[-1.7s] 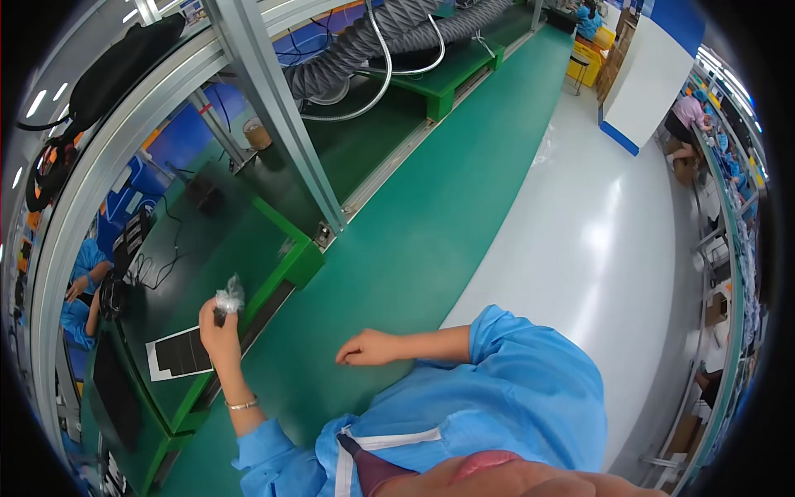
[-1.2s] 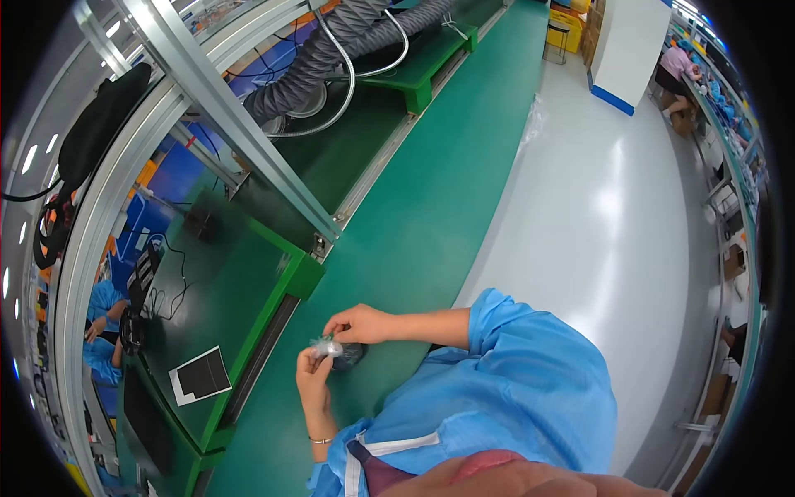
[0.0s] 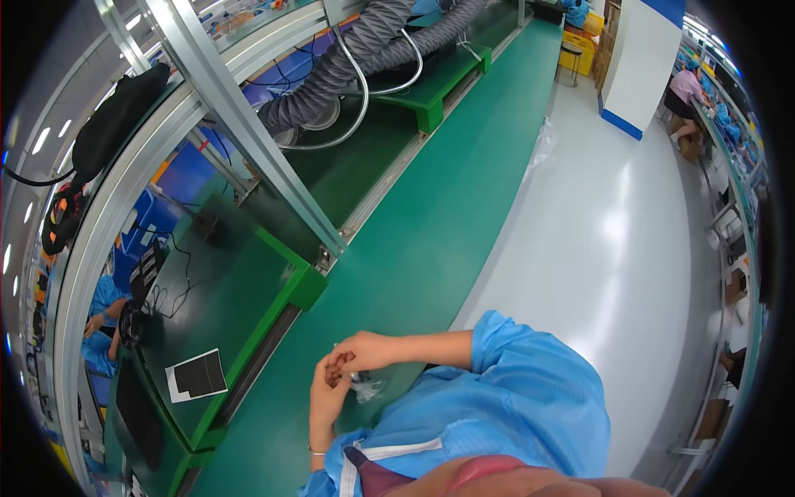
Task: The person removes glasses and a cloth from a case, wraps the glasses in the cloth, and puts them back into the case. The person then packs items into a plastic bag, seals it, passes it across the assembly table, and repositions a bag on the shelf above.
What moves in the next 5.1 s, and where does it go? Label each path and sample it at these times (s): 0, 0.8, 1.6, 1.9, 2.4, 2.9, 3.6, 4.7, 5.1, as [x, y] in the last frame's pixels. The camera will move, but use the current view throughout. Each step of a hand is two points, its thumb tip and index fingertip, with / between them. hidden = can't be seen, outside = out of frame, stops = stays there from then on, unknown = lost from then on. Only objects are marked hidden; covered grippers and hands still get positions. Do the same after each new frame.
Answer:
clear plastic bag of small dark parts: [361, 384] [326, 379] [329, 377] [338, 374] [313, 370] [318, 379] [306, 397] [305, 409] [305, 409]
left hand: [347, 374]/[337, 356] [315, 380]/[311, 368] [299, 373]/[294, 367] [317, 372]/[311, 364] [298, 374]/[296, 373] [294, 365]/[297, 367] [277, 414]/[280, 409] [227, 401]/[216, 388] [167, 417]/[161, 405]
right hand: [343, 369]/[335, 364] [335, 376]/[329, 370] [326, 365]/[321, 356] [326, 365]/[320, 359] [318, 367]/[317, 363] [326, 381]/[330, 379] [287, 380]/[286, 387] [292, 370]/[278, 359] [242, 360]/[228, 340]

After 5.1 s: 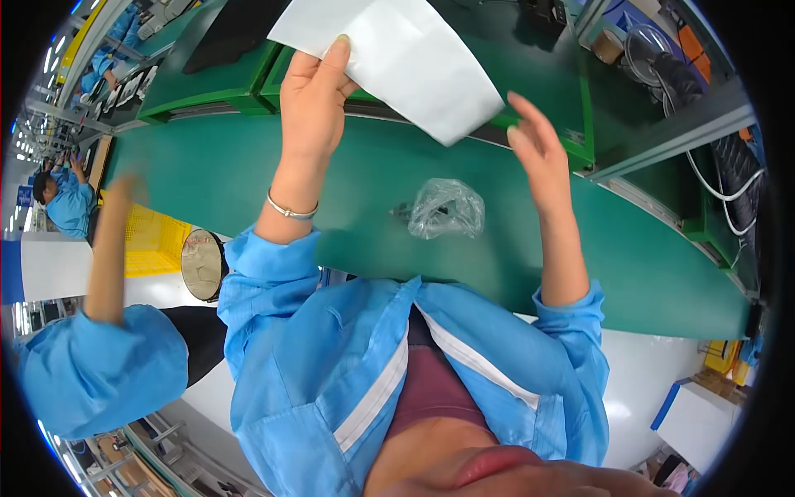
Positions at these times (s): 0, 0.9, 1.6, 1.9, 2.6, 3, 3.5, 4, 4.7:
white sheet with black adhesive pads: [397, 56] [484, 169] [511, 231] [532, 235] [553, 213] [537, 203] [534, 210] [516, 197] [510, 165]
left hand: [342, 43]/[350, 26] [443, 161]/[460, 118] [527, 185]/[545, 173] [554, 204]/[566, 193] [562, 151]/[573, 153] [560, 169]/[561, 147] [540, 159]/[540, 150] [527, 163]/[525, 140] [499, 166]/[499, 141]
right hand: [509, 133]/[513, 101] [515, 133]/[504, 115] [588, 216]/[584, 202] [594, 225]/[589, 211] [611, 207]/[610, 188] [603, 198]/[598, 173] [587, 206]/[581, 183] [570, 191]/[567, 176] [552, 205]/[560, 172]

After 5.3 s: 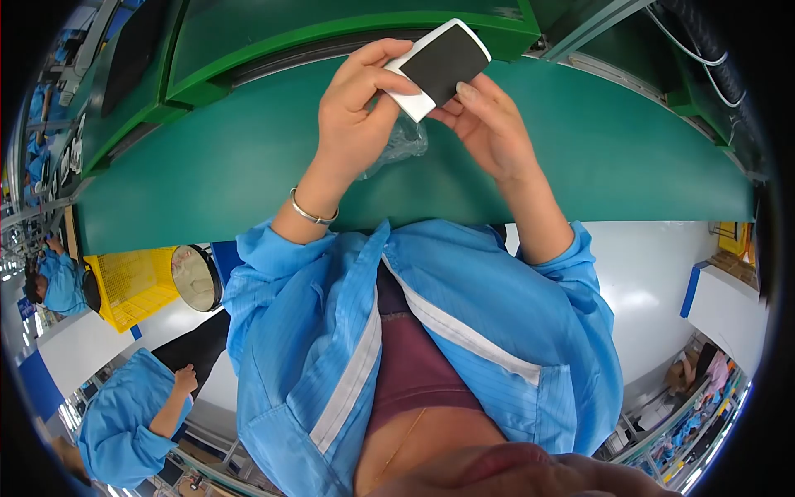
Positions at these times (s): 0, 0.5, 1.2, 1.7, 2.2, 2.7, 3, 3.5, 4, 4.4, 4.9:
clear plastic bag of small dark parts: [401, 143] [401, 143] [359, 133] [358, 132] [364, 137] [371, 137] [376, 140] [328, 141] [336, 117] [362, 82] [443, 105]
white sheet with black adhesive pads: [439, 68] [447, 70] [388, 115] [365, 121] [366, 146] [364, 159] [372, 160] [334, 157] [342, 137] [342, 122] [395, 130]
left hand: [397, 88]/[414, 86] [403, 93]/[397, 56] [335, 119]/[332, 109] [342, 110]/[338, 99] [342, 98]/[342, 81] [360, 149]/[349, 112] [358, 144]/[355, 118] [338, 110]/[349, 96] [356, 117]/[341, 74] [351, 96]/[357, 92] [405, 109]/[410, 94]
right hand: [463, 84]/[437, 68] [446, 88]/[438, 68] [393, 131]/[386, 112] [397, 124]/[384, 115] [385, 137]/[380, 132] [391, 119]/[374, 93] [407, 114]/[399, 95] [354, 129]/[323, 90] [333, 82]/[315, 74] [393, 38]/outside [486, 65]/[483, 58]

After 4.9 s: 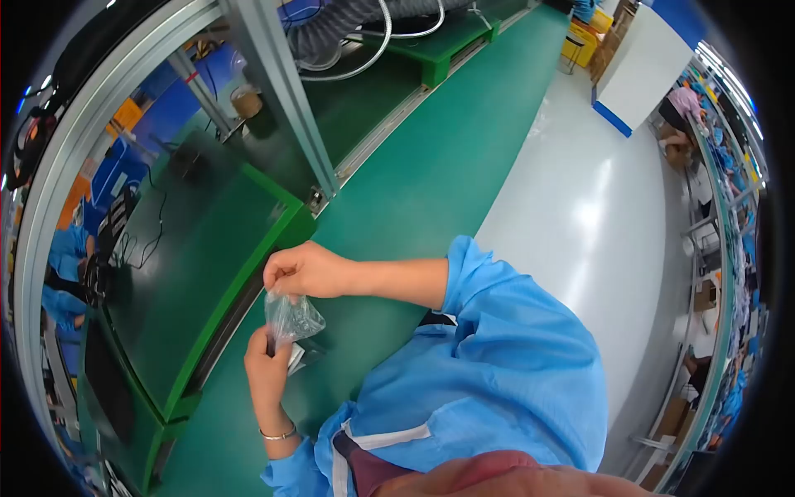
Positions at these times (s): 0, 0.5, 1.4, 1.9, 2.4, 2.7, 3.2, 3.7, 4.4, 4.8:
clear plastic bag of small dark parts: [292, 326] [294, 308] [330, 337] [318, 343] [315, 349] [333, 340] [248, 249] [228, 246] [247, 298] [248, 308]
white sheet with black adhesive pads: [291, 357] [291, 350] [332, 356] [318, 348] [317, 358] [339, 348] [245, 252] [226, 253] [255, 302] [257, 311]
left hand: [283, 342]/[278, 330] [281, 328]/[283, 319] [323, 345]/[322, 339] [300, 334]/[303, 327] [311, 343]/[311, 334] [309, 334]/[309, 325] [234, 271]/[236, 270] [237, 276]/[238, 272] [244, 299]/[244, 291] [260, 318]/[253, 309]
right hand: [278, 293]/[274, 290] [312, 254]/[303, 243] [354, 304]/[343, 304] [330, 331]/[289, 330] [343, 320]/[333, 316] [317, 274]/[313, 276] [253, 291]/[259, 294] [266, 288]/[260, 285] [261, 297]/[263, 296] [257, 304]/[258, 301]

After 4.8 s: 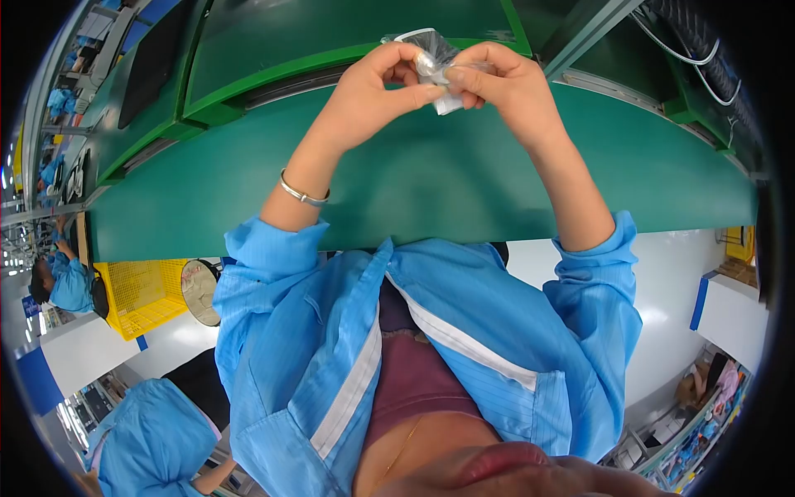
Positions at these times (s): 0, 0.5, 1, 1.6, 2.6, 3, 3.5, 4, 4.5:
clear plastic bag of small dark parts: [431, 70] [443, 116] [419, 148] [405, 147] [408, 165] [410, 162] [432, 164] [429, 130] [429, 130]
white sheet with black adhesive pads: [437, 81] [442, 130] [414, 155] [399, 146] [399, 162] [402, 163] [438, 173] [430, 128] [430, 128]
left hand: [433, 90]/[431, 76] [419, 109]/[417, 94] [398, 117]/[397, 101] [372, 101]/[371, 92] [382, 128]/[388, 119] [397, 141]/[401, 128] [413, 145]/[417, 132] [371, 80]/[390, 38] unknown
right hand: [452, 75]/[449, 75] [446, 82]/[435, 77] [420, 115]/[418, 104] [391, 112]/[391, 103] [406, 118]/[400, 111] [419, 126]/[418, 121] [441, 134]/[434, 133] [529, 152]/[528, 140] [531, 177]/[535, 161]

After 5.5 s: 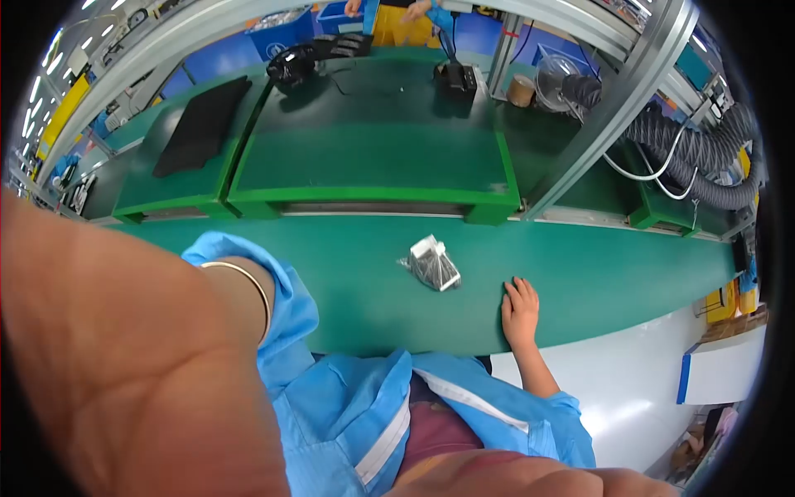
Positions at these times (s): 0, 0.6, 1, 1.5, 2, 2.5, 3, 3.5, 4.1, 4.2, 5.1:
clear plastic bag of small dark parts: [431, 263] [431, 263] [431, 263] [437, 270] [442, 264] [437, 275] [440, 282] [435, 272] [318, 80] [320, 71] [354, 56]
white sheet with black adhesive pads: [434, 262] [434, 262] [434, 262] [440, 270] [444, 265] [440, 275] [443, 283] [438, 271] [314, 79] [317, 71] [354, 54]

